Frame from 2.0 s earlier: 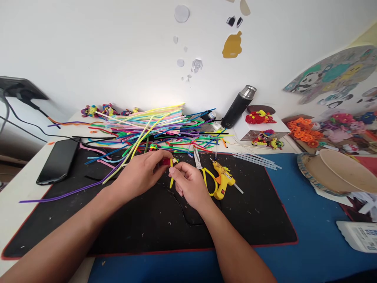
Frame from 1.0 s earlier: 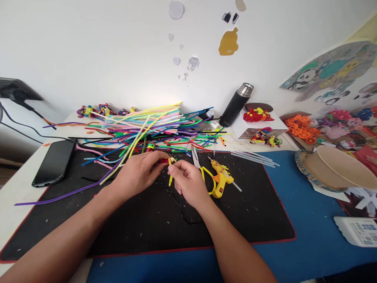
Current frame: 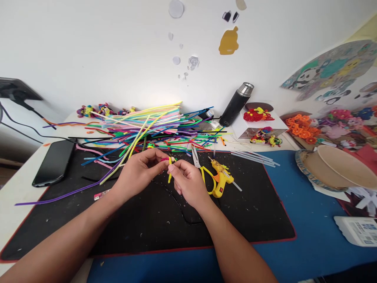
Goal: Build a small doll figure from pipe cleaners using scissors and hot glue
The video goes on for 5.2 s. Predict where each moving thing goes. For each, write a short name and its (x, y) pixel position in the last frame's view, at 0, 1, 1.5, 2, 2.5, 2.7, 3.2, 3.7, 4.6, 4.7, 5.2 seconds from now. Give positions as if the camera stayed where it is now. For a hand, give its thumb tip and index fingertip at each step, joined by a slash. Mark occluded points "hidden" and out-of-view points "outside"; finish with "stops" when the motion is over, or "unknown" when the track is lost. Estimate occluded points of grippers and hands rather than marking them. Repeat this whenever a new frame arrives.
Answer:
left hand: (172, 161)/(169, 163) (172, 161)/(169, 167) (171, 162)/(167, 170) (171, 163)/(166, 172) (172, 162)/(168, 169) (172, 161)/(168, 169) (172, 161)/(167, 165) (172, 159)/(170, 165) (171, 166)/(168, 165) (170, 165)/(166, 166) (169, 166)/(169, 163)

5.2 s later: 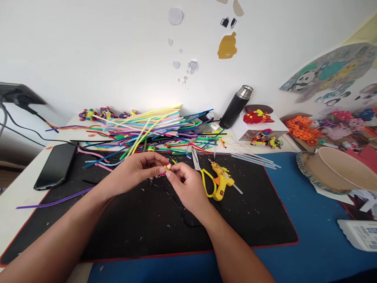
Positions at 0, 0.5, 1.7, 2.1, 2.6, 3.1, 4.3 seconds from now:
small yellow and pink pipe cleaner doll: (167, 168) (165, 165) (157, 161) (154, 159) (155, 159) (168, 170) (147, 146)
scissors with red and yellow handles: (199, 169) (199, 169) (199, 169) (196, 170) (198, 170) (182, 165) (173, 183)
left hand: (169, 169)/(169, 166) (168, 166)/(166, 169) (156, 155)/(156, 158) (153, 152)/(151, 161) (156, 154)/(154, 161) (170, 166)/(173, 167) (145, 141)/(151, 147)
right hand: (167, 171)/(168, 175) (166, 171)/(167, 175) (204, 184)/(204, 184) (197, 185)/(200, 176) (202, 182)/(203, 179) (187, 178)/(192, 179) (192, 189)/(168, 180)

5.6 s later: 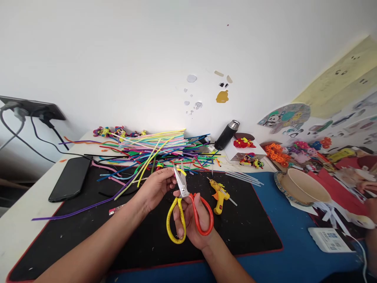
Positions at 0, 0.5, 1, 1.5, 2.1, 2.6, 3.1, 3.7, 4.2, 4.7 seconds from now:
small yellow and pink pipe cleaner doll: (178, 168) (180, 170) (180, 172) (180, 172) (172, 169) (173, 171) (180, 175) (189, 184) stops
scissors with red and yellow handles: (185, 194) (185, 195) (186, 195) (186, 196) (190, 198) (190, 198) (185, 206) stops
left hand: (178, 169)/(178, 176) (179, 171)/(177, 177) (180, 173)/(177, 176) (180, 174)/(178, 178) (173, 167)/(171, 170) (176, 167)/(173, 173) (183, 173)/(179, 180) (191, 183)/(188, 185) (192, 185)/(189, 189) (191, 186)/(189, 186)
right hand: (197, 190)/(173, 194) (194, 190)/(173, 195) (193, 192)/(174, 198) (191, 195)/(177, 201) (192, 198)/(180, 201) (192, 208)/(190, 197) (188, 199)/(185, 199) (188, 185)/(188, 187) (189, 185)/(190, 190) (191, 187)/(191, 190)

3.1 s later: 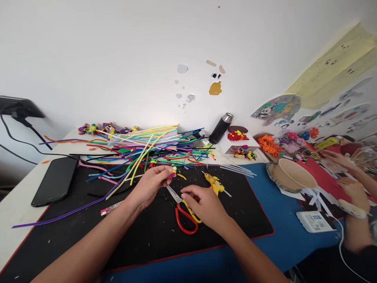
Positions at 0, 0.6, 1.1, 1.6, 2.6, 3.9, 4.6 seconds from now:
small yellow and pink pipe cleaner doll: (174, 171) (183, 179) (184, 180) (183, 180) (185, 184) (183, 189) (179, 187)
left hand: (176, 168)/(173, 176) (184, 178)/(182, 181) (186, 180)/(184, 184) (185, 181)/(183, 181) (185, 183)/(183, 185) (186, 188)/(182, 187) (181, 186)/(180, 185)
right hand: (182, 195)/(179, 194) (182, 180)/(183, 182) (183, 181)/(185, 185) (185, 182)/(185, 185) (185, 183)/(184, 184) (185, 189)/(186, 190) (189, 185)/(185, 184)

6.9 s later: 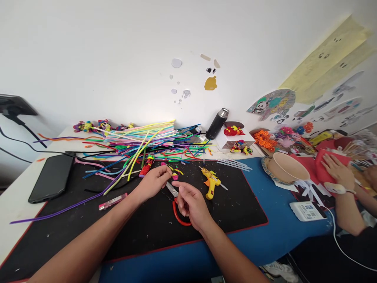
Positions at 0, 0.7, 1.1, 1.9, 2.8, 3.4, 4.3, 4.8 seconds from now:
small yellow and pink pipe cleaner doll: (174, 177) (177, 177) (179, 182) (181, 184) (182, 186) stops
left hand: (175, 172)/(170, 180) (177, 173)/(170, 182) (180, 178)/(175, 185) (165, 158)/(154, 173) (172, 165)/(172, 168) (177, 168)/(174, 174) (181, 173)/(178, 177) (181, 173)/(178, 179)
right hand: (180, 185)/(171, 184) (184, 180)/(179, 179) (180, 183)/(178, 184) (182, 183)/(181, 187) stops

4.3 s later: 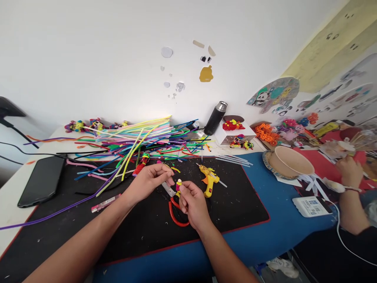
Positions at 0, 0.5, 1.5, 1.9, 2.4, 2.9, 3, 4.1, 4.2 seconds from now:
small yellow and pink pipe cleaner doll: (178, 186) (179, 185) (166, 163) (166, 160) (168, 163) stops
left hand: (174, 173)/(173, 177) (174, 172)/(173, 178) (167, 165)/(165, 165) (166, 160)/(165, 161) (169, 162)/(167, 164) stops
right hand: (181, 184)/(179, 188) (181, 184)/(179, 188) (168, 164)/(167, 169) (166, 160)/(165, 165) (169, 162)/(168, 166) (170, 163)/(169, 168) stops

